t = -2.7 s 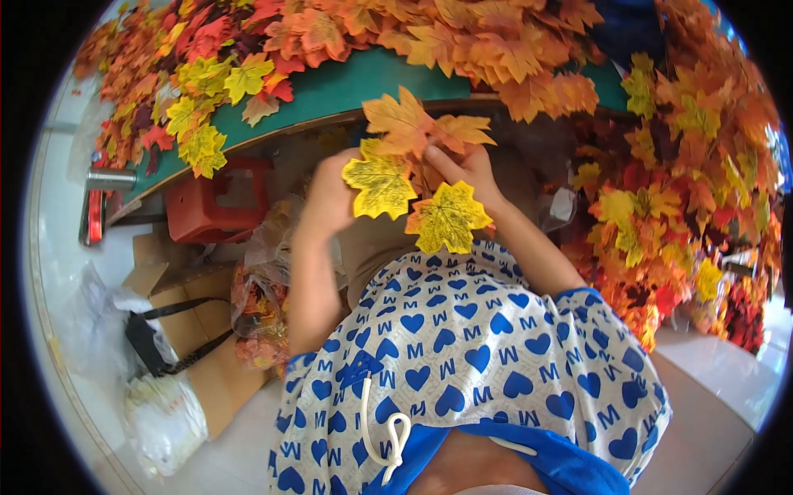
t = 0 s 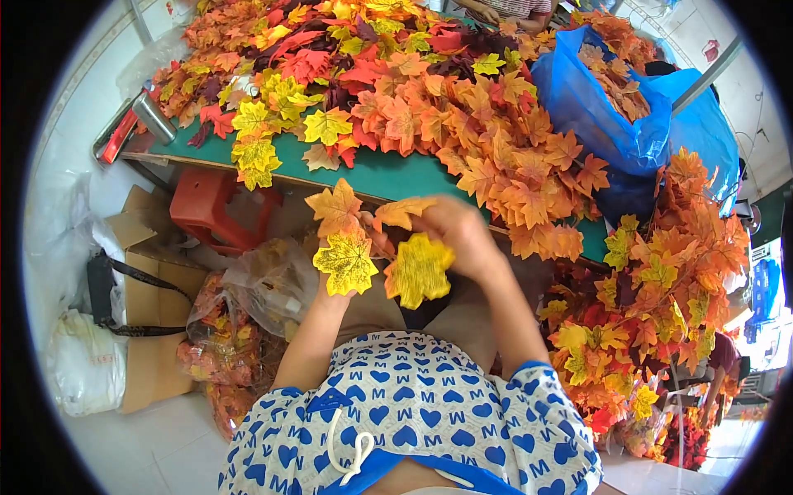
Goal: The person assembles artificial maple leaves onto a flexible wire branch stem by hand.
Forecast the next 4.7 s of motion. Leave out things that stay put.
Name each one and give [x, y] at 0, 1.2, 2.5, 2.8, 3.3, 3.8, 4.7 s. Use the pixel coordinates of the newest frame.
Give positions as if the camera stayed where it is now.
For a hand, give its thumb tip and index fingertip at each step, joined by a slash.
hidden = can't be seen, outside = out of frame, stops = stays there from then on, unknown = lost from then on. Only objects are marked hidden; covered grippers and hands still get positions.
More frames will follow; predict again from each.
wire branch with maple leaves: [375, 241] [380, 256] [401, 254] [397, 260] [394, 267] [403, 269] [368, 266]
orange two-leaf sprig: hidden [493, 84] [426, 200] [415, 210] [409, 220] [415, 229] [370, 289]
left hand: [345, 220]/[366, 212] [390, 247]/[388, 217] [391, 219]/[393, 219] [402, 236]/[397, 215] [404, 242]/[395, 211] [402, 249]/[393, 218] [366, 258]/[373, 244]
right hand: [420, 218]/[416, 202] [480, 99]/[478, 95] [427, 209]/[429, 203] [422, 222]/[421, 216] [412, 230]/[413, 224] [411, 245]/[413, 234] [395, 277]/[382, 267]

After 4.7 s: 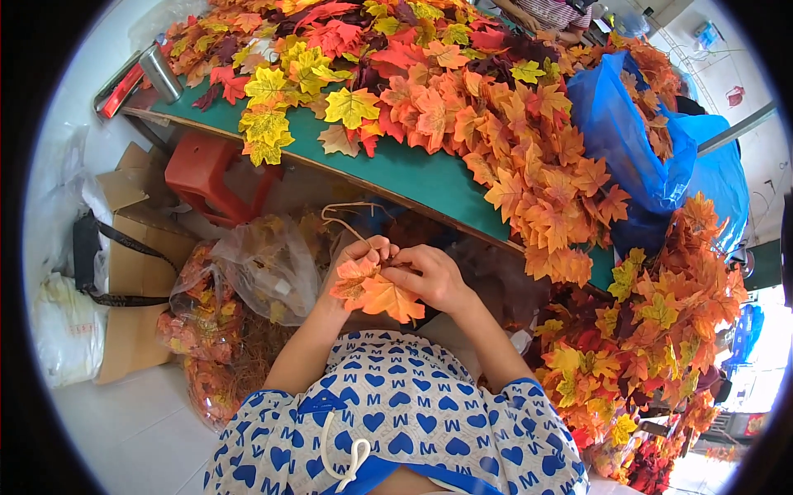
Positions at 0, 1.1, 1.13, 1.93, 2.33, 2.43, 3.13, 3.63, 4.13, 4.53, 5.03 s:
wire branch with maple leaves: [375, 266] [348, 286] [347, 284] [357, 288] [342, 290] [339, 294] [388, 299] [439, 321] [429, 302] [447, 318] [379, 311]
orange two-leaf sprig: [375, 291] [350, 280] [348, 279] [364, 287] [332, 276] [324, 277] [400, 294] [449, 339] [451, 347] hidden hidden
clear plastic bag: [502, 304] [502, 304] [502, 304] [502, 304] [502, 304] [502, 304] [502, 304] [503, 306] [478, 323] [515, 317] [479, 304]
left hand: [374, 258]/[384, 244] [341, 271]/[347, 258] [339, 273]/[345, 260] [354, 278]/[360, 266] [325, 276]/[328, 262] [317, 275]/[320, 262] [394, 282]/[399, 276] [450, 323]/[457, 323] [449, 340]/[456, 339] [453, 375]/[467, 373] [378, 357]/[409, 359]
right hand: [403, 281]/[390, 269] [331, 136]/[325, 98] [334, 131]/[335, 90] [327, 135]/[343, 86] [401, 257]/[394, 248] [445, 281]/[439, 276] [485, 301]/[486, 302] [468, 329]/[466, 317] [475, 340]/[474, 342] [470, 311]/[480, 306] [479, 288]/[476, 282]

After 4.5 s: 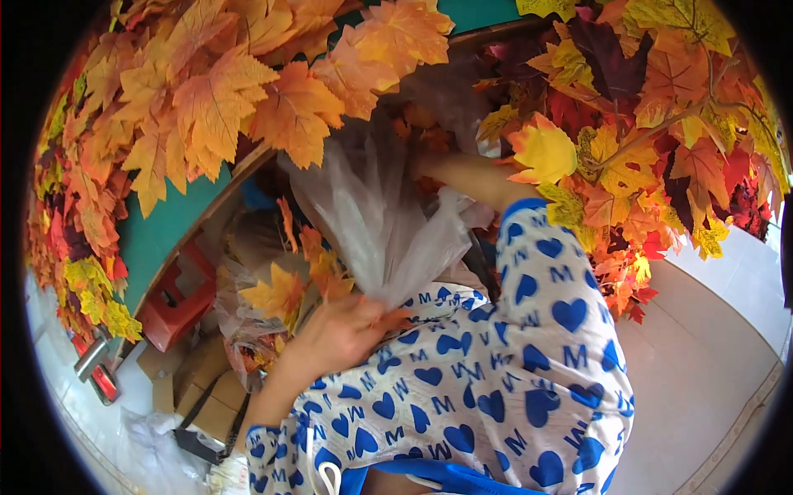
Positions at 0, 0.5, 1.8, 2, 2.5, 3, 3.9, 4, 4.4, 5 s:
wire branch with maple leaves: [316, 285] [255, 357] [313, 252] [298, 265] [271, 301] [263, 305] [246, 319] [248, 320] [239, 310] [254, 316]
orange two-leaf sprig: hidden hidden [364, 264] [339, 272] [294, 285] [286, 291] [256, 301] [260, 302] [247, 295] [257, 293]
clear plastic bag: [378, 217] [327, 240] [332, 196] stops
bunch of yellow-orange leaves: hidden hidden [506, 160] [565, 137] hidden hidden [59, 282] [77, 276] stops
left hand: [382, 333]/[396, 316] [298, 382]/[316, 368] [357, 257]/[365, 247] [331, 268]/[332, 262] [292, 290]/[293, 285] [284, 293]/[283, 287] [252, 304]/[251, 296] [253, 304]/[252, 296] [241, 300]/[238, 291] [243, 274]/[226, 256]
right hand: [405, 162]/[413, 144] [401, 121]/[394, 117] [541, 169]/[549, 122] [640, 186]/[666, 127] unknown

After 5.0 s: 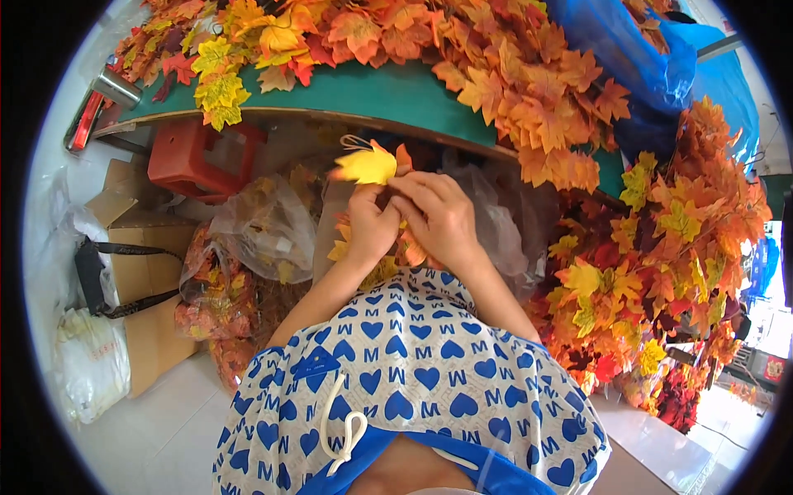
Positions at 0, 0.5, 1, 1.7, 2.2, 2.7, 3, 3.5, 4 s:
wire branch with maple leaves: [387, 223] [408, 220] [404, 218] [400, 218] [398, 223] [397, 222] [393, 221] [391, 218] [352, 226]
orange two-leaf sprig: [404, 212] [434, 215] [429, 215] [426, 215] [423, 219] [428, 229] [425, 233] hidden hidden
yellow red-tipped leaf sprig: [369, 166] [420, 147] [419, 144] [421, 144] [416, 149] [418, 157] [418, 167] [403, 163] [373, 222]
left hand: [400, 193]/[406, 172] [419, 199]/[416, 172] [419, 201]/[416, 168] [419, 203]/[415, 169] [417, 206]/[416, 173] [411, 208]/[416, 181] [410, 209]/[416, 184] [396, 181]/[398, 183] [356, 196]/[357, 182]
right hand: [407, 196]/[401, 178] [437, 186]/[440, 165] [431, 192]/[437, 166] [434, 192]/[439, 166] [431, 197]/[436, 172] [426, 207]/[430, 182] [423, 210]/[429, 186] [440, 202]/[450, 180] [598, 145]/[600, 143]

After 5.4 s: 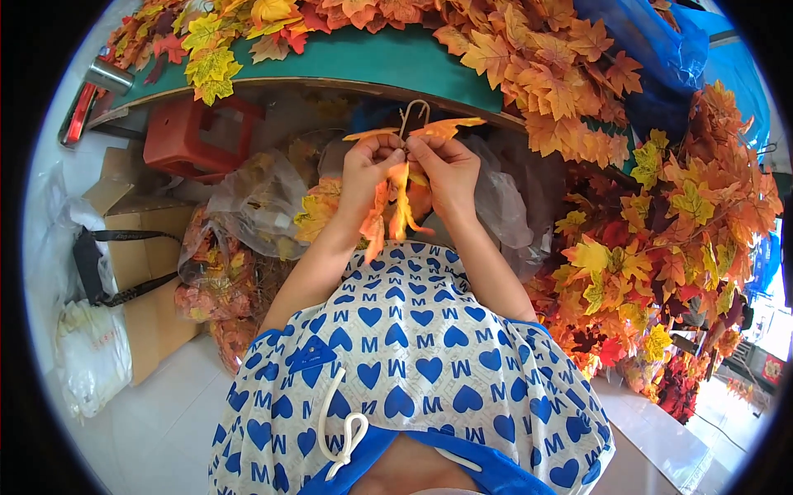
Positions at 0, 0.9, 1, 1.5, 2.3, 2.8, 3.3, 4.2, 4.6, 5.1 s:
wire branch with maple leaves: [387, 186] [401, 199] [401, 199] [402, 202] [401, 204] [402, 203] [397, 191] [368, 209] [380, 223] [383, 209]
yellow red-tipped leaf sprig: [396, 210] [398, 219] [398, 219] [399, 218] [398, 212] [398, 211] [393, 220] [385, 252] [403, 256] [425, 247]
orange two-leaf sprig: [411, 132] [421, 130] [420, 129] [422, 129] [426, 131] [423, 131] [421, 156] [382, 197] [409, 215] [407, 194]
left hand: [401, 153]/[401, 146] [416, 154]/[412, 143] [417, 154]/[413, 143] [417, 153]/[413, 143] [418, 156]/[413, 146] [417, 155]/[412, 145] [401, 165]/[400, 152] [360, 158]/[361, 146] [368, 189]/[373, 188] [373, 208]/[374, 199]
right hand: [416, 141]/[417, 139] [435, 137]/[424, 145] [435, 138]/[424, 146] [436, 138]/[425, 143] [437, 143]/[419, 148] [430, 147]/[418, 154] [420, 159]/[413, 163] [379, 161]/[369, 142] [385, 182]/[374, 169] outside

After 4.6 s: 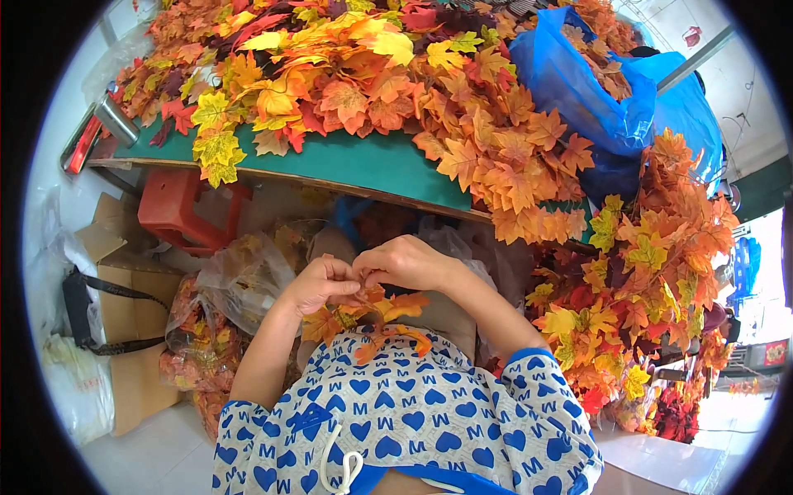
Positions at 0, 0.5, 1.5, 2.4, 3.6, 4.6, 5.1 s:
wire branch with maple leaves: [369, 312] [370, 300] [381, 240] [380, 254] [377, 252] [369, 244] [371, 249]
yellow red-tipped leaf sprig: [390, 340] [409, 331] hidden hidden hidden hidden hidden
orange two-leaf sprig: [394, 304] [392, 287] hidden hidden hidden hidden hidden
orange two-leaf sprig: hidden hidden [407, 192] [398, 216] [403, 224] [360, 264] [372, 279]
left hand: [357, 282]/[361, 281] [362, 299]/[363, 291] [379, 244]/[371, 234] [386, 244]/[378, 232] [387, 246]/[381, 236] [344, 246]/[347, 233] [364, 262]/[362, 256]
right hand: [374, 277]/[364, 266] [437, 75]/[443, 74] [405, 204]/[404, 198] [396, 231]/[399, 221] [397, 239]/[401, 229] [410, 267]/[396, 253] [443, 150]/[439, 140]

